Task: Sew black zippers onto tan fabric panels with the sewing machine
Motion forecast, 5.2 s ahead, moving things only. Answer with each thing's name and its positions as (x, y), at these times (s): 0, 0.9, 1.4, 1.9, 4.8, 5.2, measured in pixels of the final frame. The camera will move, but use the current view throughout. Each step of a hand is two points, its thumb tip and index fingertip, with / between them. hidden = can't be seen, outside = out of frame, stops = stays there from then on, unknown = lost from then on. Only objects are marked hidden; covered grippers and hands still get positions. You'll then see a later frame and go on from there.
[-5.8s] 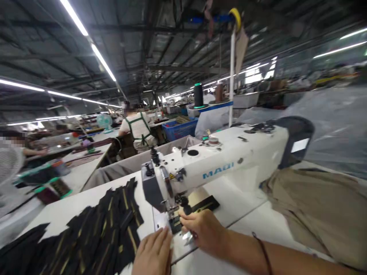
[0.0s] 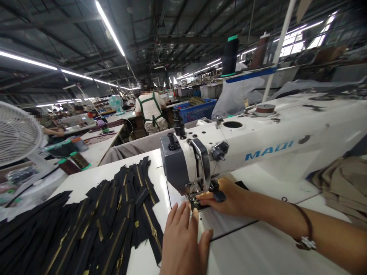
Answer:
tan fabric panel: (227, 180) (224, 177) (224, 177) (253, 207) (210, 224) (201, 218)
black zipper with gold teeth: (221, 195) (217, 193) (218, 191) (213, 237) (197, 213) (195, 205)
left hand: (206, 228)/(200, 212) (201, 225)/(198, 208) (202, 226)/(197, 207) (194, 222)/(201, 212) (196, 226)/(194, 234) (193, 213)/(188, 212)
right hand: (200, 198)/(201, 202) (197, 195)/(200, 199) (197, 194)/(201, 199) (218, 215)/(207, 215) (213, 220)/(219, 224) (212, 211)/(211, 211)

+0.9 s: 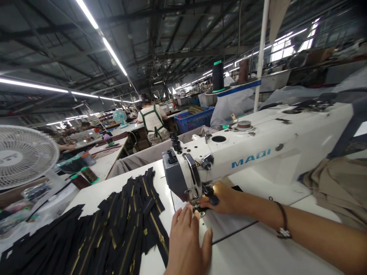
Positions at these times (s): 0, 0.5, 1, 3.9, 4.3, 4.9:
tan fabric panel: (222, 183) (223, 183) (250, 210) (210, 226) (202, 221) (253, 227)
black zipper with gold teeth: (218, 199) (219, 197) (216, 241) (198, 217) (196, 209) (215, 249)
left hand: (205, 230)/(201, 214) (206, 231)/(200, 214) (198, 227)/(204, 218) (198, 229)/(197, 237) (195, 217)/(191, 217) outside/(230, 273)
right hand: (199, 202)/(203, 206) (200, 201)/(204, 206) (220, 220)/(210, 221) (211, 221)/(217, 226) (210, 214)/(210, 214) outside

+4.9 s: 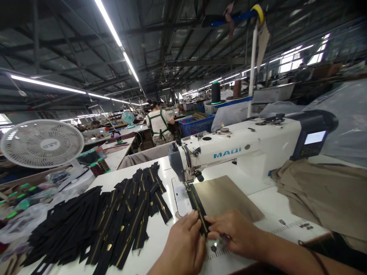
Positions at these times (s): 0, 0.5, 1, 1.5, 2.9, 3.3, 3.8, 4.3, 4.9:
tan fabric panel: (227, 199) (228, 196) (221, 185) (222, 183) (218, 184) (217, 178) (216, 178) (216, 175) (221, 202)
black zipper with gold teeth: (200, 212) (199, 208) (196, 199) (194, 197) (194, 194) (193, 191) (191, 191) (191, 189) (208, 187)
left hand: (201, 237)/(208, 224) (199, 227)/(199, 212) (193, 207)/(196, 197) (191, 207)/(195, 197) (194, 209)/(197, 207) (191, 197)/(193, 197) (189, 195)/(190, 196) (185, 193)/(189, 193) (191, 200)/(193, 193)
right hand: (211, 231)/(211, 238) (210, 222)/(198, 210) (201, 201)/(192, 197) (196, 192)/(196, 195) (203, 208)/(198, 206) (200, 198)/(198, 200) (200, 195)/(195, 196) (198, 190)/(196, 194) (205, 211)/(201, 209)

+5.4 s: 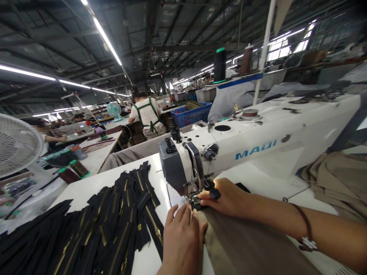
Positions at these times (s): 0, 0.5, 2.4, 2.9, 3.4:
black zipper with gold teeth: (219, 196) (218, 194) (214, 190) stops

